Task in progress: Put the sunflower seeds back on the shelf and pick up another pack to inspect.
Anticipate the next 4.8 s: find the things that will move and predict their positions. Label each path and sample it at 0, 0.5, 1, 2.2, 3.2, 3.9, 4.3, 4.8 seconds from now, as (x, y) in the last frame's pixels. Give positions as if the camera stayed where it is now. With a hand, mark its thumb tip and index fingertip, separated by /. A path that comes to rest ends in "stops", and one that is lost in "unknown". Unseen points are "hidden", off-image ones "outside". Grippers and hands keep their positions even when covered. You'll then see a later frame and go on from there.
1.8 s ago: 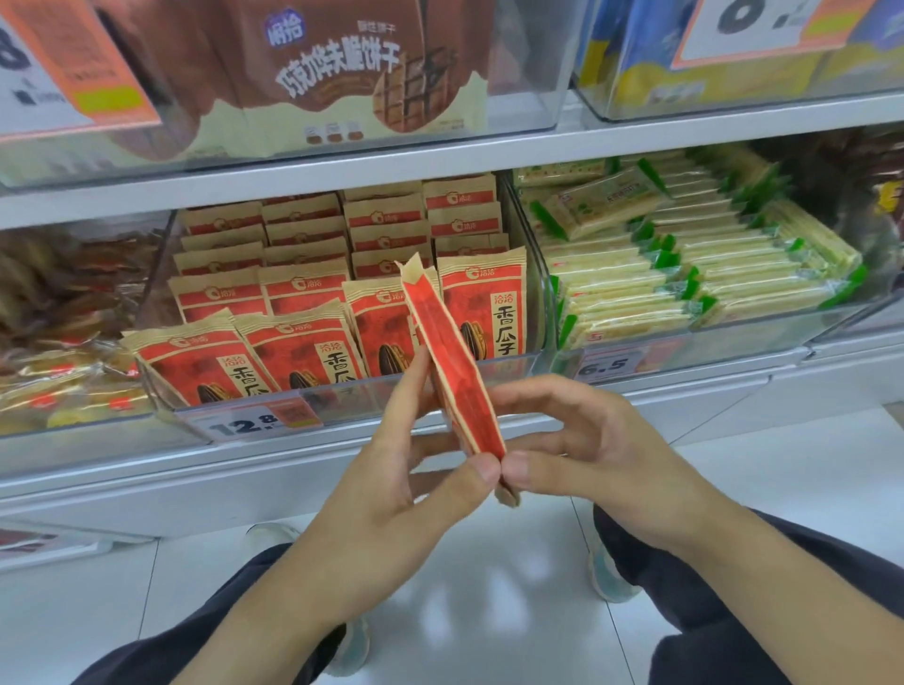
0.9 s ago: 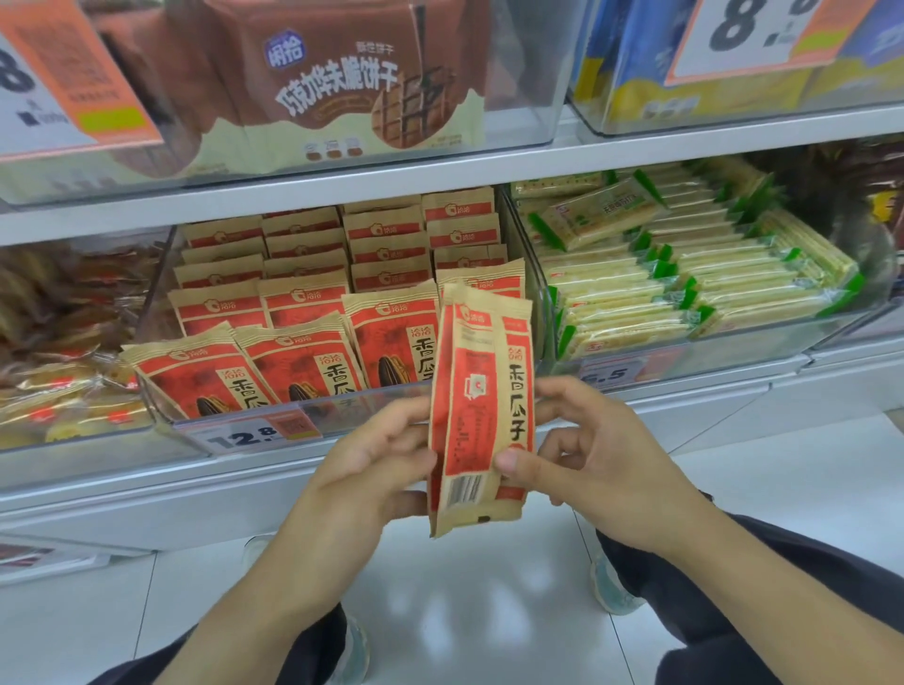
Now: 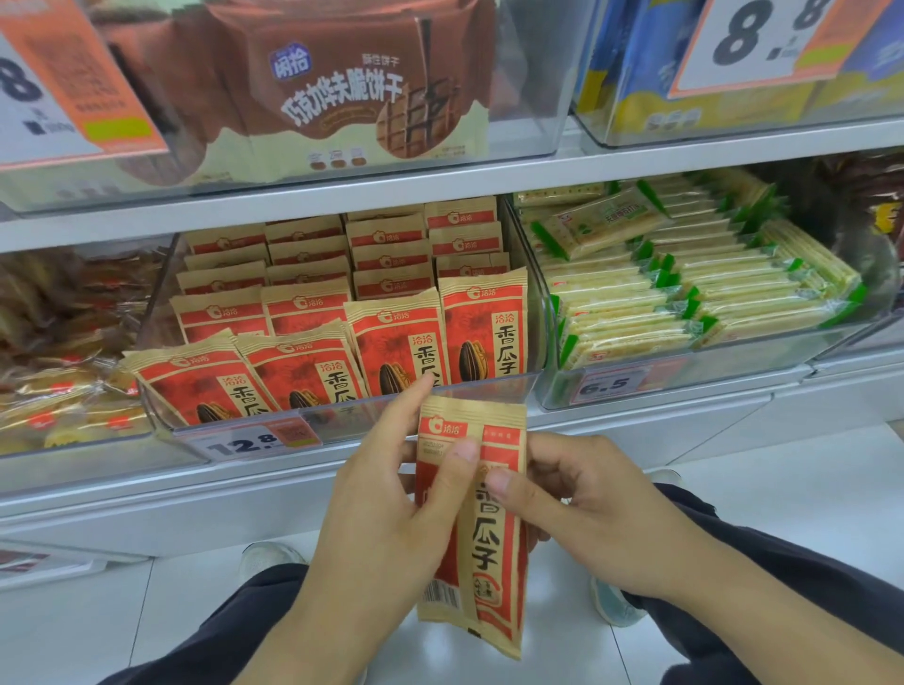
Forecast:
red and tan sunflower seed pack: (473, 523) (488, 542) (511, 475) (490, 440) (591, 273) (498, 323) (490, 341) (510, 338)
red and tan sunflower seed pack: hidden hidden hidden hidden hidden (468, 269) (468, 269) (481, 307)
red and tan sunflower seed pack: (484, 329) (484, 329) (484, 329) (484, 329) (499, 328) (510, 365) (499, 364) (508, 363)
left hand: (475, 449)/(442, 365) (470, 455)/(430, 369) (528, 497)/(468, 360) (516, 497)/(531, 406) (470, 334)/(460, 288) (476, 358)/(476, 361) (469, 364)/(472, 324) (474, 369)/(481, 340)
right hand: (492, 470)/(469, 477) (483, 478)/(479, 503) (541, 410)/(524, 439) (519, 452)/(518, 369) (655, 289)/(671, 258) (527, 290)/(499, 283) (478, 316)/(473, 324) (507, 280)/(511, 275)

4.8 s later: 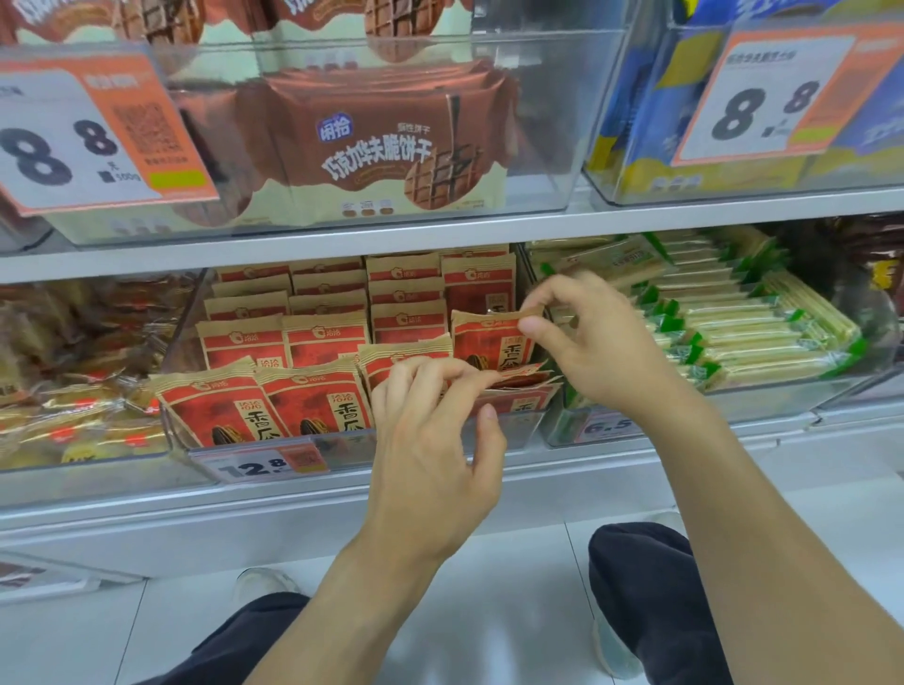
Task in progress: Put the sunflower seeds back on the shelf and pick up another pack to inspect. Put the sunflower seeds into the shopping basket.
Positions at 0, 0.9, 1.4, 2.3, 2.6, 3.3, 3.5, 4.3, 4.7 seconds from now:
red and tan sunflower seed pack: (493, 345) (490, 495) (486, 485) (484, 468) (520, 442) (448, 640) outside outside outside
red and tan sunflower seed pack: (517, 400) hidden hidden hidden hidden (511, 421) (511, 421) hidden hidden
left hand: (484, 404)/(492, 376) (434, 399)/(458, 415) (423, 395)/(456, 422) (400, 404)/(441, 397) (461, 464)/(483, 444) (414, 634)/(429, 606) outside/(404, 644) outside outside
right hand: (518, 319)/(522, 315) (519, 374)/(495, 400) (526, 365)/(494, 402) (503, 407)/(493, 414) (540, 377)/(519, 395) outside/(472, 559) outside/(456, 598) outside outside

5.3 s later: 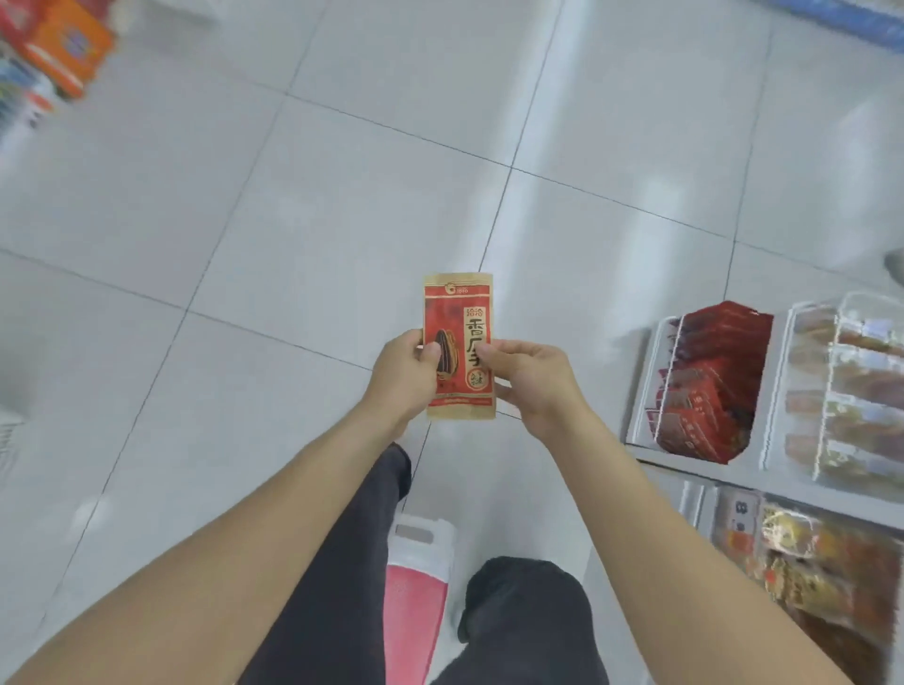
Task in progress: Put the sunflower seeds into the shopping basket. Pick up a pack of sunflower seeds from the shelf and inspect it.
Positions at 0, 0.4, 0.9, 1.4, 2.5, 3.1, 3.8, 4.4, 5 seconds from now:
red and tan sunflower seed pack: (459, 346) (203, 233) outside outside outside outside outside hidden hidden
left hand: (429, 338)/(447, 344) (170, 247)/(188, 244) outside outside outside outside outside outside outside
right hand: (478, 351)/(473, 357) (215, 231)/(234, 230) outside outside outside outside outside outside outside

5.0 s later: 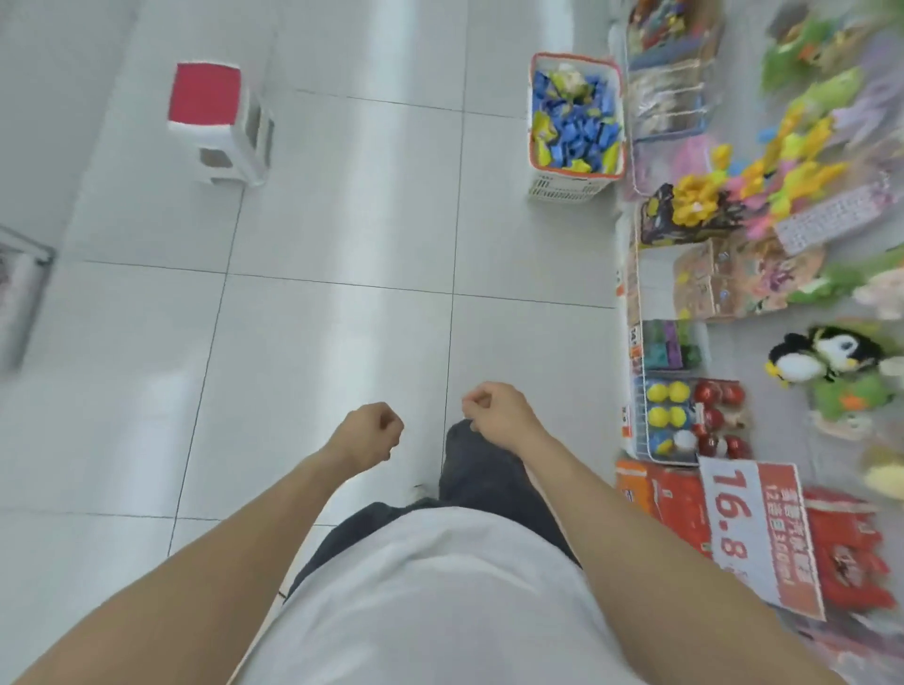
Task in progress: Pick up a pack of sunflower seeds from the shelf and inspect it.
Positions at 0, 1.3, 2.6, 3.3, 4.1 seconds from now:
left hand: (391, 425)/(395, 436) outside outside outside outside
right hand: (468, 405)/(463, 410) outside outside outside outside

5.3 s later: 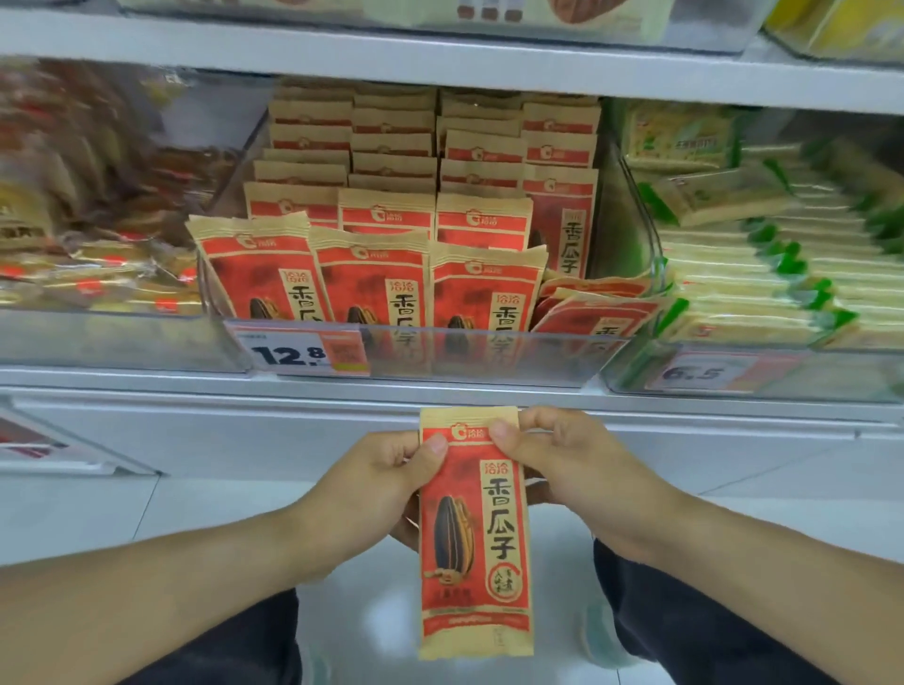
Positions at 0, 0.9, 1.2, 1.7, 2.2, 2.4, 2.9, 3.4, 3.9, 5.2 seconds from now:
red and tan sunflower seed pack: (473, 531) (453, 493) (448, 501) (445, 525) (462, 522) (461, 530) (463, 518) (466, 497) (461, 494) (447, 500)
left hand: (448, 433)/(466, 482) (446, 514)/(447, 477) (440, 527)/(442, 484) (463, 566)/(445, 500) (450, 461)/(453, 480) (446, 461)/(473, 472) (444, 457)/(446, 493) (466, 562)/(460, 579) (458, 559)/(459, 571) (424, 455)/(437, 496)
right hand: (488, 428)/(486, 448) (489, 541)/(469, 472) (505, 583)/(461, 482) (435, 474)/(459, 466) (450, 448)/(458, 457) (446, 452)/(447, 470) (463, 559)/(449, 464) (463, 563)/(462, 482) (474, 577)/(459, 469) (466, 469)/(467, 474)

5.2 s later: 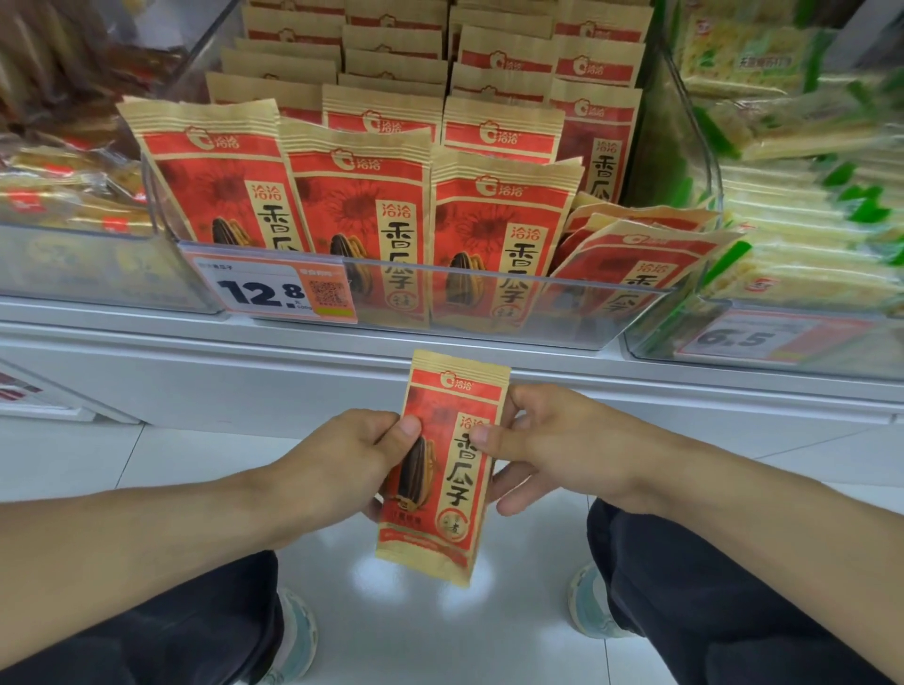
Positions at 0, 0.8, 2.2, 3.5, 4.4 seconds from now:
red and tan sunflower seed pack: (444, 466) (447, 519) (464, 487) (445, 465) (439, 505)
left hand: (420, 416)/(432, 461) (467, 444)/(453, 407) (480, 478)/(501, 458) (460, 444)/(475, 434) (435, 423)/(437, 371)
right hand: (467, 434)/(467, 439) (457, 463)/(474, 472) (459, 559)/(446, 440) (440, 534)/(451, 421) (463, 450)/(480, 445)

